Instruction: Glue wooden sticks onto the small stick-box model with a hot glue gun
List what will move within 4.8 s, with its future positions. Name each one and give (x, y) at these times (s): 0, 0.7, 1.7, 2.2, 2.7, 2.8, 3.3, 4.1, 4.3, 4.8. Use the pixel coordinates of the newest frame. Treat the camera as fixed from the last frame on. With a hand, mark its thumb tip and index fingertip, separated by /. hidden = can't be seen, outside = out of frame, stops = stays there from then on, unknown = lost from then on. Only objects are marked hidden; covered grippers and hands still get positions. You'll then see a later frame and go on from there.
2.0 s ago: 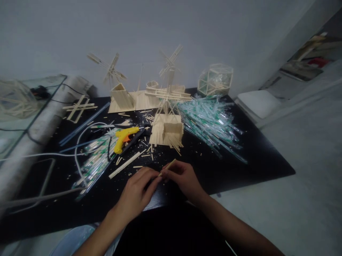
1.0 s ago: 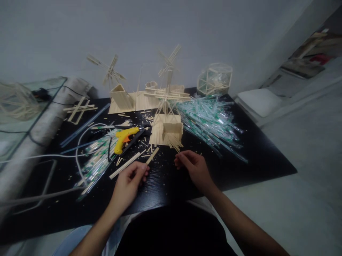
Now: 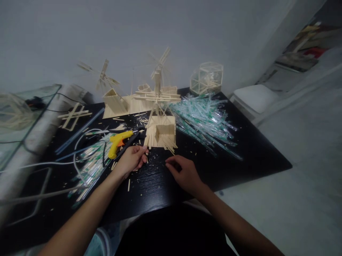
yellow hot glue gun: (118, 140) (118, 140) (118, 140) (118, 140) (118, 140) (118, 140) (119, 138) (115, 144) (119, 148) (128, 154)
left hand: (151, 145)/(149, 153) (143, 153)/(141, 159) (148, 143)/(144, 154) (146, 149)/(143, 156) (143, 149)/(137, 159) (136, 146)/(130, 161) (121, 144)/(112, 154) (125, 151)/(126, 151) (127, 152)/(130, 155) (135, 160)/(136, 163)
right hand: (167, 165)/(165, 164) (171, 161)/(166, 161) (171, 161)/(167, 162) (171, 161)/(167, 161) (171, 161)/(167, 161) (171, 161)/(167, 161) (173, 159)/(170, 154) (179, 157)/(173, 152) (180, 158)/(172, 153) (172, 161)/(171, 161)

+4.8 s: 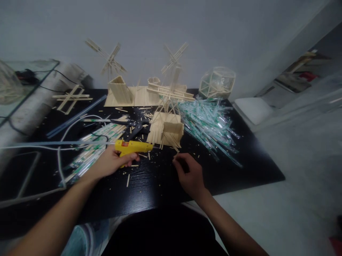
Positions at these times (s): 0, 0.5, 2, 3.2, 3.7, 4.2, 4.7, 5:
yellow hot glue gun: (131, 147) (135, 154) (141, 161) (140, 157) (139, 154) (137, 152) (121, 135) (116, 126)
short wooden stick: (175, 157) (170, 161) (168, 163) (166, 165) (165, 168) (163, 169) (167, 166) (167, 165)
left hand: (138, 155)/(137, 158) (142, 162)/(137, 167) (144, 167)/(140, 171) (144, 163)/(138, 169) (144, 160)/(137, 167) (142, 157)/(135, 167) (131, 142)/(124, 151) (126, 131)/(119, 141)
right hand: (176, 160)/(174, 160) (169, 166)/(173, 150) (164, 180)/(169, 152) (163, 185)/(166, 155) (162, 187)/(164, 157) (162, 189)/(163, 158) (163, 186)/(167, 154) (163, 184)/(168, 152)

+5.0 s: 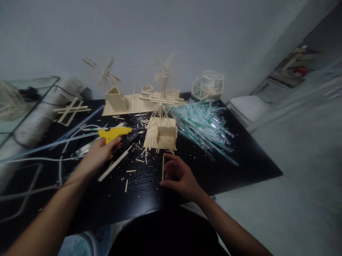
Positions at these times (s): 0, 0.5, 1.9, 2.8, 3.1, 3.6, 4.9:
yellow hot glue gun: (113, 134) (121, 132) (122, 135) stops
short wooden stick: (163, 168) (163, 167) (167, 163) (172, 163) (172, 165) (171, 166) (169, 166)
left hand: (123, 138)/(117, 148) (125, 134)/(117, 144) (155, 152)/(152, 156) (160, 167)/(159, 171) (160, 167)/(160, 169) (159, 165)/(156, 166) (161, 164)/(161, 162)
right hand: (159, 187)/(164, 156) (159, 185)/(164, 156) (162, 178)/(169, 154) (166, 179)/(176, 153) (166, 183)/(175, 155) (165, 183)/(174, 155) (163, 183)/(172, 156)

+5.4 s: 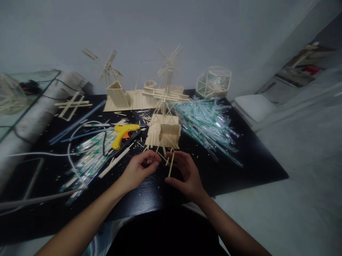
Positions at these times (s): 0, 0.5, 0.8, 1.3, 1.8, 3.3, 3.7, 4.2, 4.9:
short wooden stick: (172, 164) (171, 164) (171, 164) (171, 164) (171, 164) (168, 175) (167, 176) (168, 167) (166, 168)
short wooden stick: (168, 159) (168, 159) (168, 159) (168, 159) (168, 159) (163, 166) (162, 167) (162, 169) (165, 168)
left hand: (159, 162)/(159, 162) (161, 163)/(161, 162) (161, 162)/(161, 162) (161, 163)/(162, 162) (160, 163)/(161, 163) (161, 179)/(164, 153) (161, 180)/(164, 155) (162, 182)/(164, 155) (164, 182)/(169, 156)
right hand: (165, 182)/(175, 154) (165, 182)/(175, 154) (164, 182)/(174, 154) (165, 182)/(174, 154) (165, 182)/(174, 154) (165, 199)/(169, 162) (164, 200)/(168, 163) (162, 185)/(170, 156) (160, 186)/(167, 157)

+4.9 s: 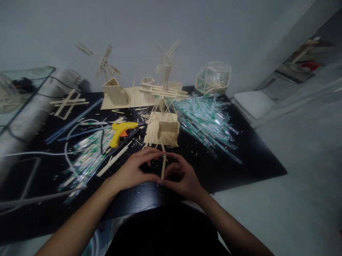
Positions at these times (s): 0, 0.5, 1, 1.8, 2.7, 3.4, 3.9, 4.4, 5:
short wooden stick: (165, 166) (166, 167) (167, 170) (167, 169) (167, 170) (166, 173) (180, 161) (171, 157) (157, 152)
short wooden stick: (163, 166) (164, 167) (165, 170) (165, 169) (166, 169) (164, 173) (140, 154) (159, 160) (156, 154)
left hand: (162, 180)/(168, 154) (163, 181)/(168, 154) (164, 187)/(170, 154) (163, 183)/(168, 154) (164, 184)/(168, 154) (161, 187)/(166, 157) (145, 168)/(141, 138) (159, 174)/(159, 145) (157, 166)/(153, 140)
right hand: (159, 184)/(165, 155) (168, 172)/(165, 158) (167, 168)/(165, 167) (166, 167)/(165, 166) (166, 167)/(166, 169) (165, 170)/(166, 172) (181, 157)/(179, 160) (170, 155)/(170, 155) (156, 152)/(157, 152)

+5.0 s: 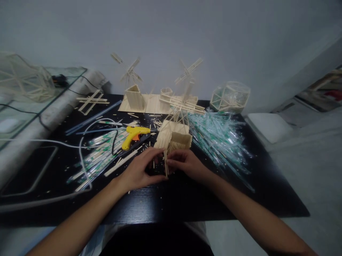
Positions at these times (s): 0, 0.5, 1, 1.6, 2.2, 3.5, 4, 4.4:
short wooden stick: (167, 162) (169, 164) (171, 166) (174, 161) (178, 158) (180, 158) (180, 159) (176, 163)
short wooden stick: (165, 164) (163, 159) (165, 163) (161, 160) (158, 154) (160, 156) (156, 158) (153, 159)
left hand: (165, 176)/(165, 149) (164, 172)/(162, 144) (165, 178)/(165, 149) (157, 173)/(166, 149) (163, 157)/(169, 158) (163, 157)/(163, 157) (164, 157)/(160, 165) (164, 160)/(159, 165)
right hand: (167, 163)/(166, 162) (169, 168)/(164, 165) (167, 174)/(172, 179) (170, 171)/(164, 169) (169, 164)/(169, 166) (180, 144)/(170, 161) (178, 145)/(169, 161) (175, 153)/(170, 164)

